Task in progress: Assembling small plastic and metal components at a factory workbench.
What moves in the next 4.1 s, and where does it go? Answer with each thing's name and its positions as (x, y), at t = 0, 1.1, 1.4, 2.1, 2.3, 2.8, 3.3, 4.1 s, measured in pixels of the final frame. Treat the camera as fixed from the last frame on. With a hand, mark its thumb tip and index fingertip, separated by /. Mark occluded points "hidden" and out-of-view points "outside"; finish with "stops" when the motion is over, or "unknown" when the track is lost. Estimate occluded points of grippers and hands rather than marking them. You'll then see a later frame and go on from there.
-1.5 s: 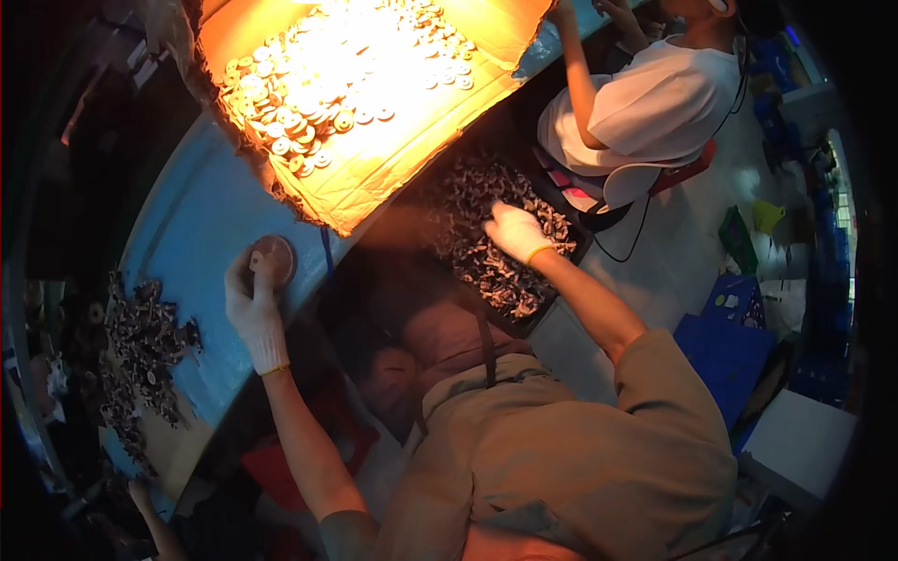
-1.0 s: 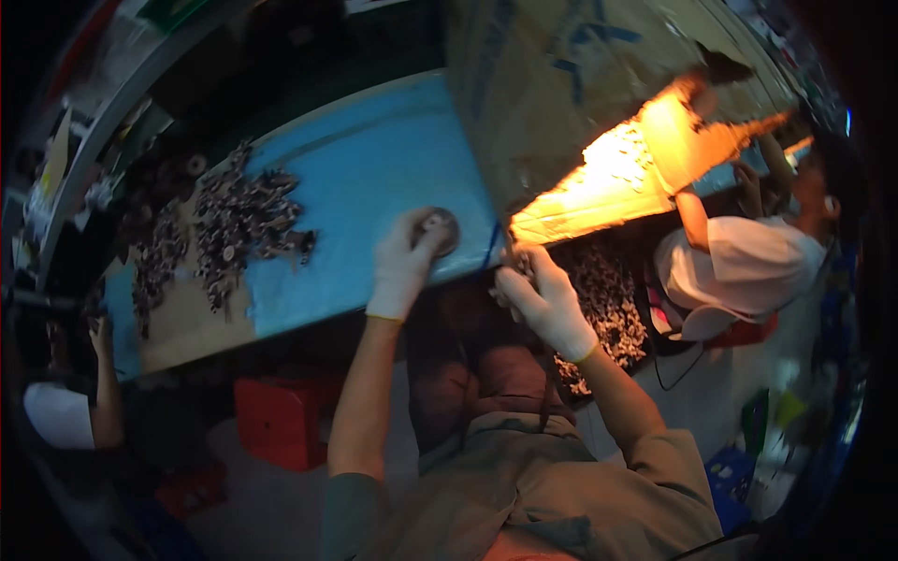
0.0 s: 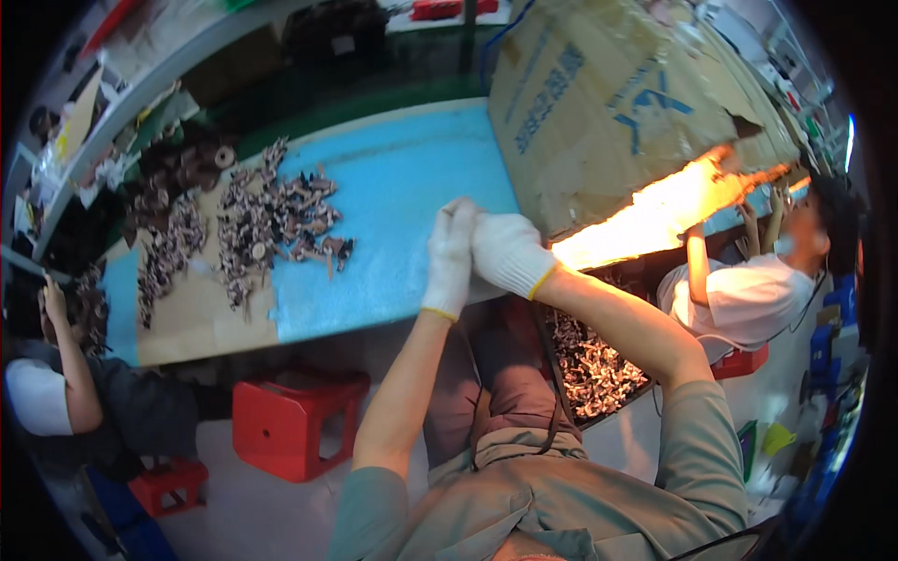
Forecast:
small round plastic base: hidden hidden hidden (449, 238) (457, 239) (452, 240) (461, 243) (472, 239)
left hand: (465, 206)/(466, 200) (477, 250)/(462, 223) (468, 251)/(461, 223) (452, 245)/(439, 220) (460, 236)/(446, 220) (456, 239)/(443, 222) (466, 245)/(455, 230) (480, 251)/(460, 218)
right hand: (483, 240)/(483, 229) (595, 213)/(601, 213) (499, 277)/(498, 263) (477, 296)/(477, 286) (595, 367)/(605, 353) (584, 383)/(597, 371) (598, 383)/(589, 363) (555, 288)/(527, 281)

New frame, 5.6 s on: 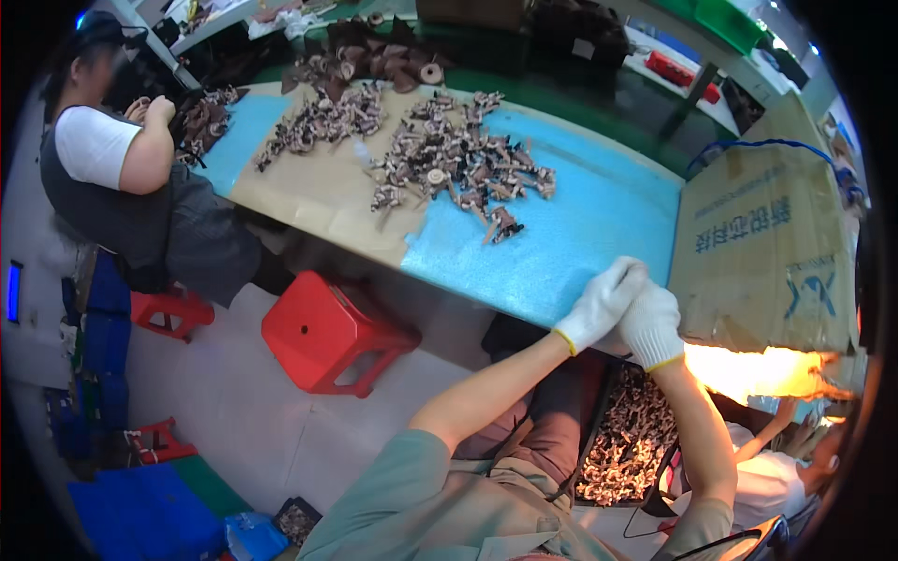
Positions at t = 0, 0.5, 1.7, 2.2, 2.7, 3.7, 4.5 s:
left hand: (645, 272)/(646, 265) (592, 290)/(595, 276) (606, 301)/(608, 276) (622, 292)/(620, 288) (617, 278)/(612, 272) (621, 307)/(621, 277) (620, 288)/(619, 269)
right hand: (629, 299)/(637, 287) (595, 301)/(607, 282) (626, 317)/(635, 301) (622, 344)/(630, 320) (585, 485)/(606, 467) (677, 425)/(670, 408) (622, 290)/(635, 285)

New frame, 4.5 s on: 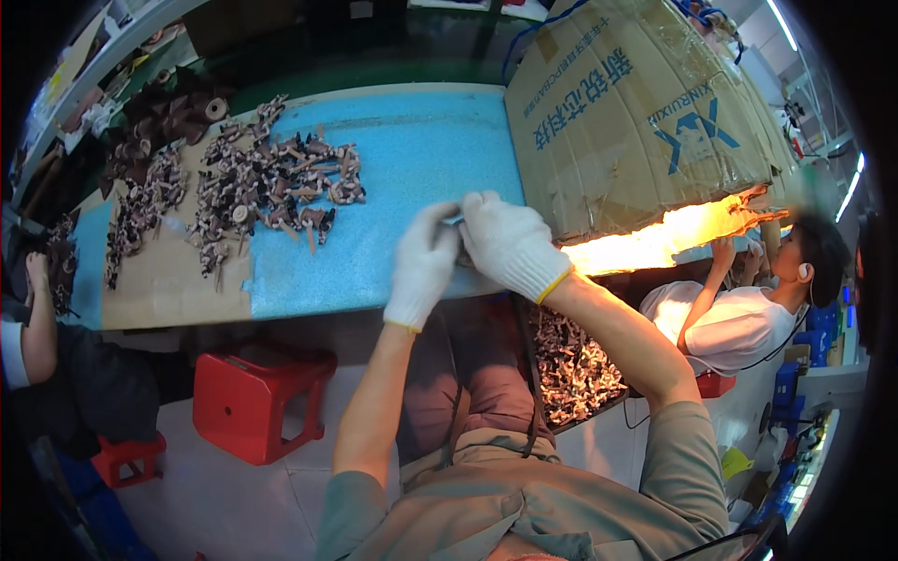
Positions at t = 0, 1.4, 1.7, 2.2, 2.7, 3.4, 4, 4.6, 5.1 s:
brown plastic figurine: hidden hidden (461, 239) (465, 256) (371, 189) (384, 134) stops
left hand: (464, 224)/(457, 205) (436, 185)/(450, 181) (466, 229)/(480, 244) (463, 251)/(479, 255) (381, 212)/(369, 183) (398, 399)/(396, 399) (364, 418)/(363, 418) (355, 414)/(356, 413) (388, 299)/(388, 282)
right hand: (469, 224)/(482, 212) (473, 213)/(479, 200) (496, 218)/(491, 210) (505, 233)/(494, 230) (507, 282)/(499, 272) (516, 449)/(514, 450) (488, 446)/(485, 442) (500, 424)/(498, 417) (599, 365)/(591, 358)

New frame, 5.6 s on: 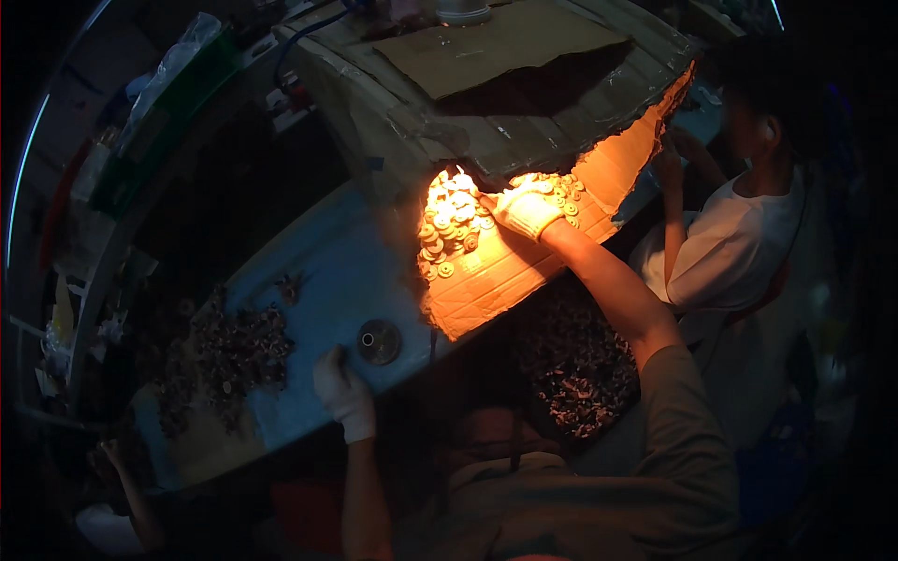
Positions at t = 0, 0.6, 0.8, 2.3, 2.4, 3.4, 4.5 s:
brown plastic figurine: hidden hidden hidden (595, 381) (577, 384) hidden (377, 330)
left hand: (341, 362)/(337, 347) (384, 333)/(376, 315) (380, 340)/(375, 320) (383, 331)/(378, 318) (384, 331)/(379, 318) (352, 310)/(368, 295) (329, 332)/(362, 323)
right hand: (486, 204)/(483, 193) (382, 330)/(388, 317) (376, 319)/(385, 312) (608, 350)/(600, 352) (586, 357)/(578, 358) (392, 341)/(391, 328) (360, 319)/(377, 308)

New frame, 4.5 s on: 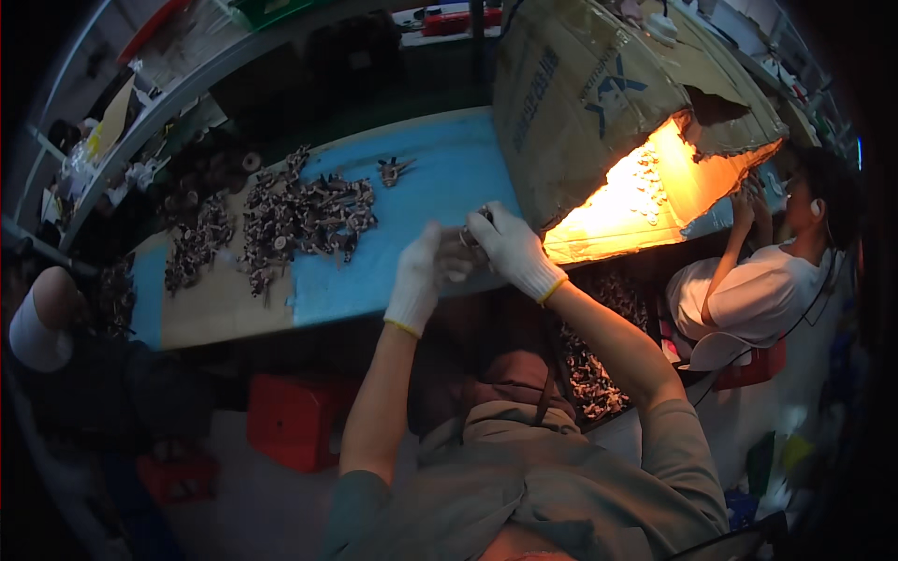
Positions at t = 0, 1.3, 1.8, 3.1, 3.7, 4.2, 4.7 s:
brown plastic figurine: (470, 241) hidden hidden (386, 208) stops
brown plastic figurine: hidden hidden hidden hidden hidden (617, 344) (543, 319)
left hand: (432, 223)/(457, 231) (421, 232)/(418, 224) (422, 233)/(421, 225) (473, 236)/(476, 236) (457, 228)/(459, 225) (446, 224)/(443, 216) (533, 314)/(540, 310)
right hand: (472, 219)/(480, 220) (601, 173)/(606, 171) (598, 174)/(599, 173) (498, 252)/(505, 242) (608, 341)/(624, 337) (624, 338)/(625, 339) (567, 326)/(567, 310)

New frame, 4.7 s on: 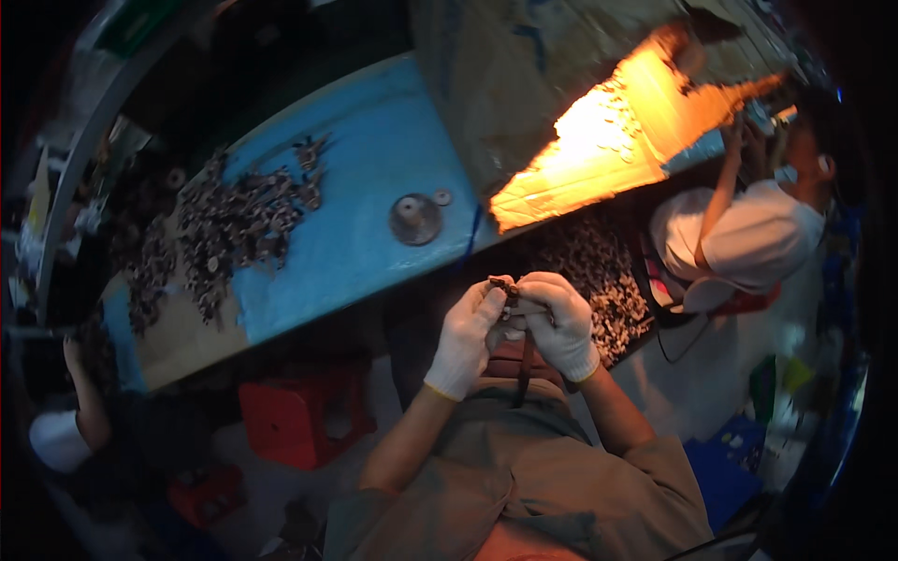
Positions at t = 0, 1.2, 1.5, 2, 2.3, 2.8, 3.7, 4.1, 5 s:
brown plastic figurine: (505, 293) (404, 228) (401, 227) (397, 225) (364, 262) hidden hidden (288, 230) (288, 230)
brown plastic figurine: hidden hidden hidden hidden hidden hidden hidden (611, 300) (414, 232)
left hand: (491, 290)/(502, 278) (424, 234)/(415, 217) (386, 198)/(390, 179) (373, 226)/(407, 228) (362, 262)/(352, 243) (415, 195)/(402, 179) (389, 220)/(388, 223) (404, 213)/(406, 212) (430, 258)/(433, 240)
right hand: (535, 297)/(532, 281) (399, 217)/(429, 205) (417, 222)/(434, 211) (389, 227)/(404, 209) (379, 271)/(366, 237) (574, 299)/(581, 292) (581, 315)/(590, 312) (627, 272)/(615, 279) (420, 233)/(422, 213)

